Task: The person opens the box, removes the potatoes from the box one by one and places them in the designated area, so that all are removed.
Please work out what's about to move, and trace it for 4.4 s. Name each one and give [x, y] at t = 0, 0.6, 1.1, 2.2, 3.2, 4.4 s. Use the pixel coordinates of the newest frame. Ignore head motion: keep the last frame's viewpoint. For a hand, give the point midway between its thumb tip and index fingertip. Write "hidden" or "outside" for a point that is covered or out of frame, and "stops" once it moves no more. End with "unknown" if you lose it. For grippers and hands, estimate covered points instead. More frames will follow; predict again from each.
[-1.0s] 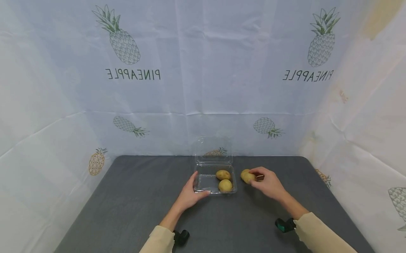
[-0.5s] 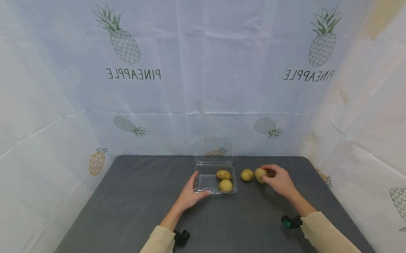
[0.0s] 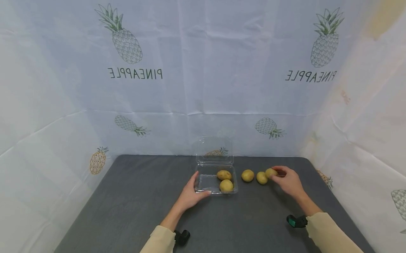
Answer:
small oval yellow potato: [271, 174] [275, 177] [276, 179] stops
right hand: [274, 173] [278, 177] [279, 179] [269, 166] [243, 168] [225, 174]

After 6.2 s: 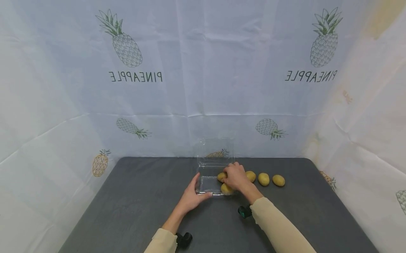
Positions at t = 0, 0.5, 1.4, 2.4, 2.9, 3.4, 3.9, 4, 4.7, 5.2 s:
long brownish potato: [222, 177] [222, 176] [227, 173] [249, 179] [255, 183] [255, 188] [255, 187] [255, 187] [258, 186] [258, 186]
right hand: [222, 179] [222, 178] [227, 176] [251, 179] [257, 184] [257, 189] [258, 187] [258, 186] [253, 183] [243, 182]

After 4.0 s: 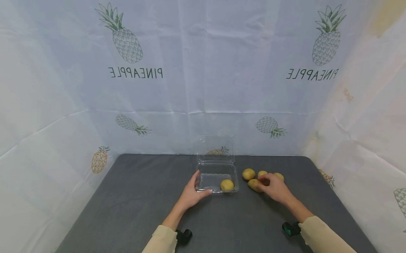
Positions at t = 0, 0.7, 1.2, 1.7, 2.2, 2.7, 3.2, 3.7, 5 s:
round yellow potato: [227, 186] [227, 186] [227, 186] [227, 186] [227, 185] [226, 185] [225, 184] [225, 184] [230, 176]
right hand: [258, 184] [253, 180] [243, 180] [234, 182] [228, 184] [226, 184] [223, 185] [223, 185] [229, 177]

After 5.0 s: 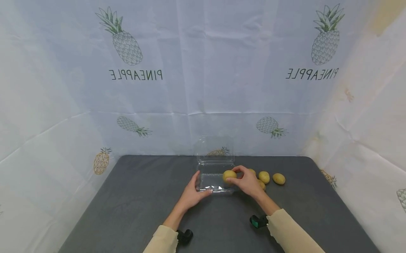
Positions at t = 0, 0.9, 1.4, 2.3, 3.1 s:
round yellow potato: [230, 176] [241, 175] [254, 178] [274, 184] [274, 187]
right hand: [229, 178] [242, 176] [255, 177] [276, 184] [275, 187]

